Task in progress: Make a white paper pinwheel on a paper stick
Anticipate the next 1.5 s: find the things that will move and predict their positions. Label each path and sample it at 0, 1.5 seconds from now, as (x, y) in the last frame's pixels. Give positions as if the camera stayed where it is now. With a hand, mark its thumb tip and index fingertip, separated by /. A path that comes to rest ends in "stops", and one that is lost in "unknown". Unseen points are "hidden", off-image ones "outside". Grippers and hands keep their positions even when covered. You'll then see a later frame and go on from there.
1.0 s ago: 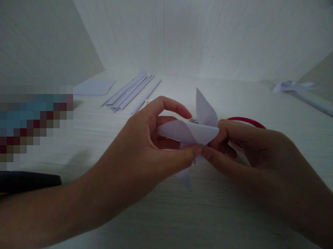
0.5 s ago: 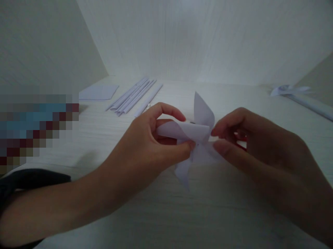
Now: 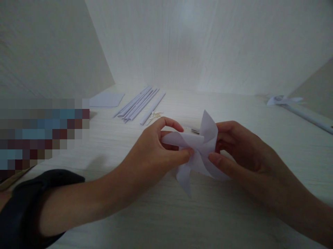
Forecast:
white paper pinwheel head: (197, 150) (198, 158)
left hand: (195, 152)/(183, 133) (194, 161)/(178, 145)
right hand: (205, 151)/(203, 138) (205, 89)/(198, 93)

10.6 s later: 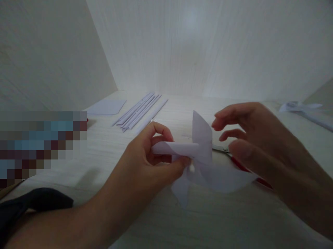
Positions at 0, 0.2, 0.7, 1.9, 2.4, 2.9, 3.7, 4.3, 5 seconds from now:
white paper pinwheel head: (194, 160) (189, 155) (190, 147) (199, 148) (196, 150) (196, 151) (196, 152) (197, 153) (200, 155)
short cotton swab pin: (191, 167) (187, 162) (186, 153) (201, 158) (199, 162) (197, 161) (198, 162) (199, 164) hidden
left hand: (193, 159)/(172, 146) (191, 154)/(170, 144) (187, 147)/(169, 141) (215, 166)/(199, 145) (217, 174)/(212, 154) (205, 168)/(212, 155) (202, 173)/(209, 153) (206, 169)/(208, 155) (206, 163)/(214, 146)
right hand: (220, 144)/(215, 128) (226, 148)/(203, 134) (195, 184)/(191, 153) (204, 152)/(195, 139) (202, 154)/(193, 140) (202, 157)/(193, 140) (204, 160)/(195, 139) (203, 161)/(194, 141) (201, 164)/(193, 141)

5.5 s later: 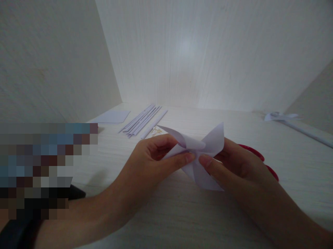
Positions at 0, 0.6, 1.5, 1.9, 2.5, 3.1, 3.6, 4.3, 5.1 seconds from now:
white paper pinwheel head: (195, 151) (194, 149) (186, 141) (185, 134) (189, 122) (173, 141) stops
short cotton swab pin: hidden (193, 153) (185, 144) hidden hidden hidden hidden hidden hidden
left hand: (193, 154)/(201, 142) (195, 156)/(199, 150) (190, 141)/(183, 147) (195, 148)/(189, 141) (176, 131)/(179, 142) (160, 131)/(147, 136) (161, 130)/(157, 139) (162, 104)/(158, 101) (169, 102)/(166, 104)
right hand: (194, 155)/(189, 139) (195, 150)/(191, 146) (189, 156)/(192, 149) (197, 143)/(198, 144) (202, 136)/(203, 138) (201, 151)/(199, 149) (204, 183)/(197, 194) (224, 233)/outside (218, 230)/outside

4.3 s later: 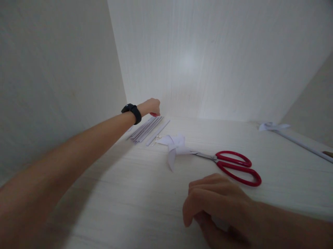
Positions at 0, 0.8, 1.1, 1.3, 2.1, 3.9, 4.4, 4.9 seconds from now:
rolled white paper stick: (158, 133) (156, 127) (159, 122) (164, 138) (165, 129) (148, 112) (163, 104) (164, 121)
red-handled scissors: (223, 161) (223, 161) (223, 161) (223, 161) (223, 161) hidden (214, 179) (201, 171)
left hand: (164, 115)/(161, 113) (171, 114)/(168, 115) (171, 104)/(168, 107) (181, 111)/(179, 115) (158, 76)/(163, 53) (177, 86)/(175, 97) (183, 86)/(186, 97) (177, 83)/(178, 90)
right hand: (210, 217)/(191, 232) (206, 214)/(190, 231) (206, 210)/(190, 228) (198, 189)/(187, 192) (186, 162)/(177, 168) unknown

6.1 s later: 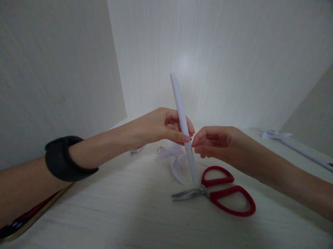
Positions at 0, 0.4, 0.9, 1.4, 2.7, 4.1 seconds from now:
rolled white paper stick: (184, 128) (184, 131) (183, 134) (172, 121) (179, 121) (182, 134)
left hand: (192, 142)/(196, 138) (192, 144)/(197, 142) (190, 144)/(195, 145) (180, 133)/(183, 135) (184, 134)/(192, 130) (182, 134)/(181, 146)
right hand: (194, 151)/(193, 151) (191, 152)/(193, 155) (190, 152)/(192, 159) (193, 158)/(197, 164) (193, 165)/(194, 169) (198, 163)/(195, 166)

